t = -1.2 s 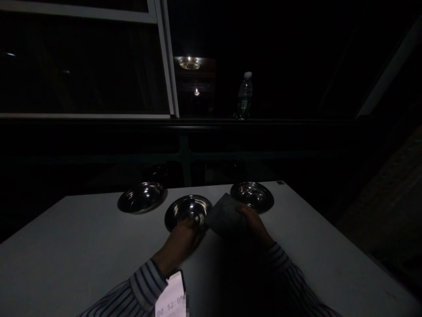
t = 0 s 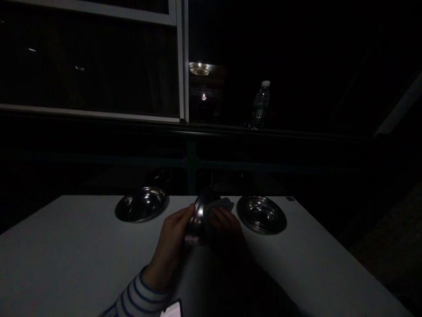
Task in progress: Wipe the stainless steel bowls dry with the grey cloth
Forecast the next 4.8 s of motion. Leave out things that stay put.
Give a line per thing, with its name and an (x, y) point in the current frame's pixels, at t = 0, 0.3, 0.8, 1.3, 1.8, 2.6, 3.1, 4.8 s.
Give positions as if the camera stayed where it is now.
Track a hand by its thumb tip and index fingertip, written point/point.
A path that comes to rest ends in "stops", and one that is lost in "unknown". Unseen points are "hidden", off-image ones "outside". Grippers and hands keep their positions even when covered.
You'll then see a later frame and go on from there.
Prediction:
grey cloth: (220, 210) (219, 207) (216, 209) (214, 211) (210, 218) (215, 215) (213, 215) (214, 212)
left hand: (197, 206)/(203, 214) (198, 208)/(202, 220) (195, 206)/(198, 217) (195, 206)/(197, 214) (192, 205)/(195, 221) (190, 204)/(195, 226) (189, 203)/(194, 226) (193, 207)/(195, 221)

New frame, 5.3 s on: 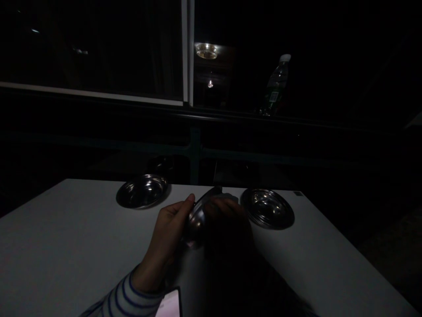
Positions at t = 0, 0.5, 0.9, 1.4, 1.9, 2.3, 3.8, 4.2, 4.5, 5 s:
stainless steel bowl: (204, 217) (208, 218) (210, 219) (207, 219) (205, 219) (203, 212) (207, 210) (209, 211) (209, 217) (209, 219)
right hand: (202, 232)/(203, 209) (199, 233)/(201, 210) (191, 242)/(185, 229) (198, 236)/(196, 218) (197, 235)/(193, 217) (198, 235)/(194, 220) (197, 231)/(194, 217) (201, 229)/(197, 219) (203, 227)/(206, 207) (213, 218)/(213, 202)

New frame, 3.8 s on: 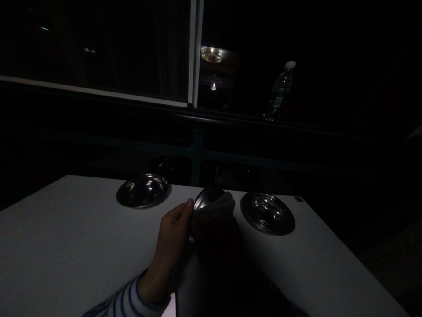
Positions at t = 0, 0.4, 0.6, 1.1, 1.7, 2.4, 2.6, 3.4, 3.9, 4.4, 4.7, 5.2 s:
grey cloth: (216, 210) (219, 210) (221, 208) (228, 208) (218, 210) (224, 208) (219, 210) (216, 211) (226, 208) (215, 213) (218, 208) (217, 209)
stainless steel bowl: (208, 212) (210, 214) (210, 220) (210, 222) (208, 222) (206, 219) (209, 216) (208, 216) (210, 224) (208, 217) (203, 215) (208, 216)
left hand: (198, 201)/(198, 220) (200, 202)/(201, 221) (201, 202)/(199, 224) (203, 201)/(200, 221) (200, 199)/(201, 213) (200, 199)/(200, 217) (198, 197)/(196, 222) (197, 197)/(197, 221) (197, 196)/(195, 224) (198, 197)/(201, 211) (199, 197)/(204, 208) (197, 198)/(200, 216)
right hand: (197, 234)/(195, 219) (200, 232)/(197, 221) (203, 230)/(207, 209) (213, 221)/(214, 204) (199, 238)/(197, 218) (203, 229)/(208, 208) (200, 234)/(199, 216) (200, 238)/(197, 223) (204, 232)/(207, 210) (195, 240)/(188, 229) (198, 235)/(199, 213) (198, 232)/(196, 216)

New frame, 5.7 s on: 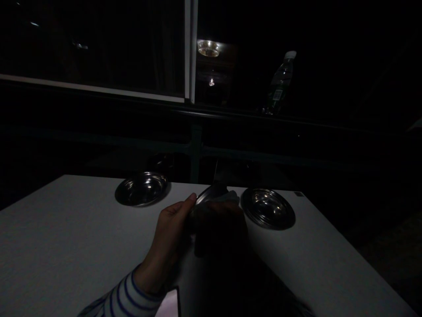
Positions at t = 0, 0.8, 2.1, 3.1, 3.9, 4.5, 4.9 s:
grey cloth: (218, 206) (215, 211) (228, 204) (222, 205) (226, 205) stops
stainless steel bowl: (208, 212) hidden (209, 221) (208, 220) (209, 215) (210, 216) (211, 220)
right hand: (198, 231)/(196, 216) (196, 237)/(195, 220) (208, 225)/(212, 204) (201, 234)/(203, 212) unknown

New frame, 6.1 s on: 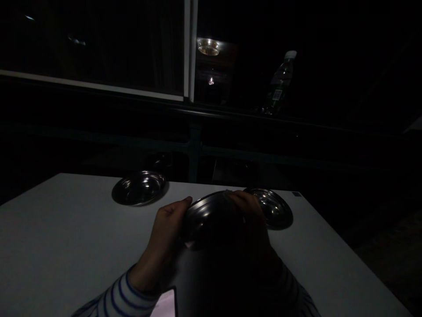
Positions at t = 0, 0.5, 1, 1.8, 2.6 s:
grey cloth: (234, 203) (225, 208) (228, 204) (223, 206) (232, 202)
left hand: (193, 199)/(193, 215) (200, 202)/(196, 222) (196, 198)/(195, 215) (191, 197)/(189, 220) (199, 197)/(202, 211)
right hand: (231, 209)/(225, 198) (197, 236)/(196, 217) (218, 220)/(216, 202) (199, 237)/(202, 214) (226, 210)/(221, 196)

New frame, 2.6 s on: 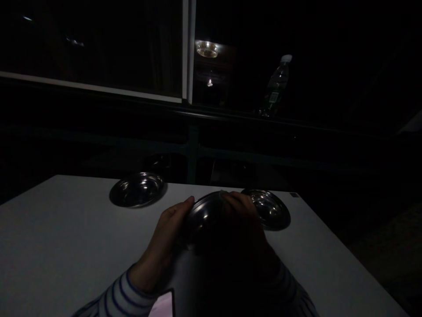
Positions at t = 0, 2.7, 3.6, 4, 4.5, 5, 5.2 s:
grey cloth: (229, 203) hidden (220, 208) (232, 203) (222, 205) (218, 208) (223, 206)
left hand: (197, 199)/(200, 212) (199, 200)/(196, 222) (199, 200)/(198, 222) (194, 197)/(197, 214) (197, 199)/(198, 218) stops

